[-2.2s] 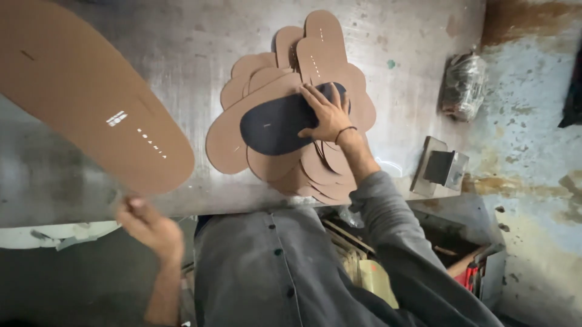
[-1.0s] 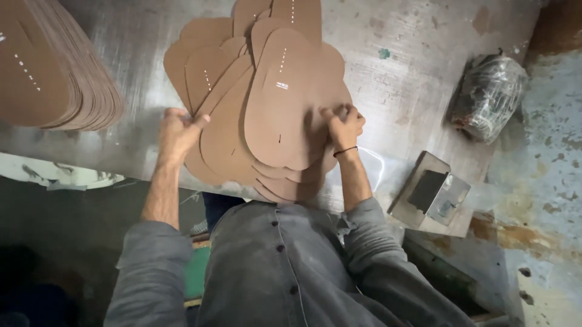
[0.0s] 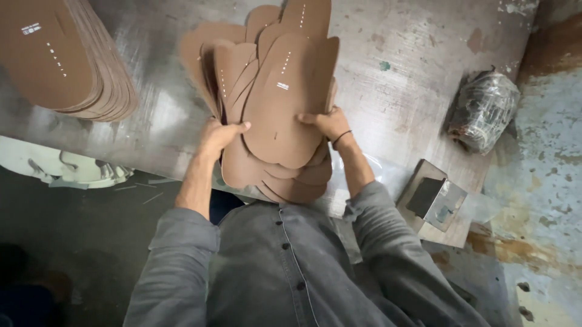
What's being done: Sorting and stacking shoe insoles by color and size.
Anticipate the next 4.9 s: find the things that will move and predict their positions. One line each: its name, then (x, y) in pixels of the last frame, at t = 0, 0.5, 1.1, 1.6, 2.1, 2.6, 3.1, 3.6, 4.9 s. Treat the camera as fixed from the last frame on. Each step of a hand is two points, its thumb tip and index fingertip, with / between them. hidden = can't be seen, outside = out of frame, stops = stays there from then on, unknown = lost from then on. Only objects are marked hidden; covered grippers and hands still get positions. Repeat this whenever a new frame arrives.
bunch of brown insoles with black backs: (293, 100) (277, 98) (315, 73) (298, 126) (300, 155) (312, 131) (284, 142) (282, 163) (286, 165)
bunch of brown insoles with black backs: (227, 100) (216, 108) (217, 139) (190, 132) stops
single brown insole with black back: (282, 98) (264, 112) (291, 102) (313, 94) stops
left hand: (245, 124)/(235, 119) (236, 138)/(226, 133) (208, 154)/(202, 148) (213, 155)/(152, 144) (314, 171)/(313, 124) (306, 141)/(303, 118) (255, 162)/(202, 116) (242, 177)/(245, 152) (250, 170)/(238, 147)
right hand: (302, 116)/(311, 115) (287, 134)/(295, 116) (348, 112)/(367, 80) (355, 131)/(353, 105) (337, 158)/(330, 136) (375, 142)/(431, 121) (316, 165)/(316, 136) (327, 183)/(316, 159) (332, 178)/(342, 160)

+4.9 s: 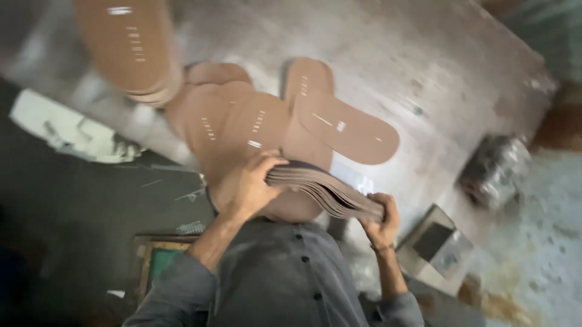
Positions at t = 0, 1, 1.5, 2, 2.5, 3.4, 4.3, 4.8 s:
bunch of brown insoles with black backs: (323, 189) (101, 27) hidden hidden hidden hidden hidden hidden
bunch of brown insoles with black backs: (236, 136) (236, 136) (238, 139) (255, 149) (245, 146) (287, 151) (299, 201) (293, 194)
single brown insole with black back: (348, 129) (348, 129) (357, 121) (316, 136) (329, 141) (330, 150) stops
left hand: (287, 185)/(283, 161) (83, 95)/(98, 82) (234, 168)/(200, 157) (250, 158)/(217, 144) (234, 149)/(229, 142) (284, 186)/(294, 159) (263, 207)/(252, 172) (255, 194)/(267, 178)
right hand: (355, 209)/(369, 195) (168, 68)/(176, 69) (335, 126)/(342, 119) (326, 132)/(343, 125) (331, 140)/(335, 129) (331, 182)/(324, 166) (342, 224)/(362, 196) (347, 218)/(340, 196)

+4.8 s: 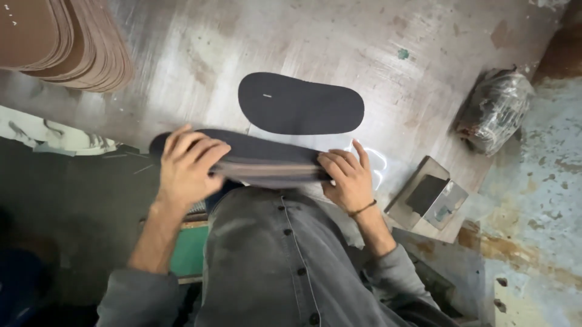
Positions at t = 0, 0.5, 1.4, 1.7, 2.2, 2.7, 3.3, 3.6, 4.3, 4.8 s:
tall stack of brown insoles: (59, 41) (59, 41) (59, 41) (59, 41) (59, 41) (59, 41) (59, 41) (59, 41) (162, 41) (170, 72)
bunch of brown insoles with black backs: (259, 159) (280, 167) outside outside outside hidden hidden hidden hidden hidden
single brown insole with black back: (301, 104) (301, 104) (301, 104) (301, 104) (301, 104) (313, 114) (286, 53) outside (137, 16) (135, 43)
left hand: (220, 164)/(228, 145) (244, 181)/(211, 141) outside outside outside (31, 123)/outside (211, 148)/(170, 101) outside outside outside
right hand: (323, 177)/(313, 154) (327, 183)/(343, 156) (178, 89)/(186, 84) outside outside (314, 135)/(321, 95) (272, 65)/(283, 55) (74, 90)/(6, 42) (220, 59)/(219, 54) (229, 106)/(227, 101)

